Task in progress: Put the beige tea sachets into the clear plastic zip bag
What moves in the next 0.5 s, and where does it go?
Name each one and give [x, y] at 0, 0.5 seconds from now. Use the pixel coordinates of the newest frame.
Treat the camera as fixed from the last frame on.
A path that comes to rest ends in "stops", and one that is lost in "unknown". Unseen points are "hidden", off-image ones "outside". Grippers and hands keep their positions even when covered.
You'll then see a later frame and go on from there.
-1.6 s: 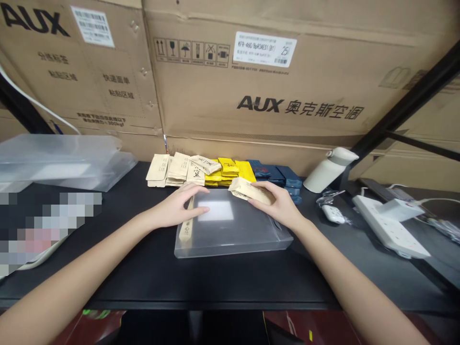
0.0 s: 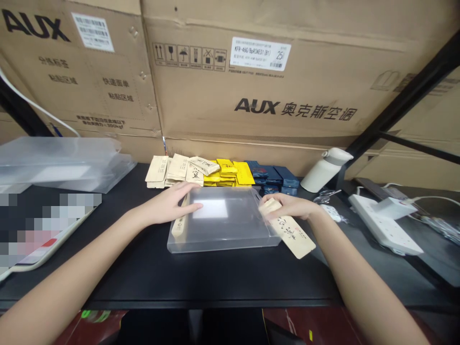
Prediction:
bunch of beige tea sachets: [289, 230] [279, 231]

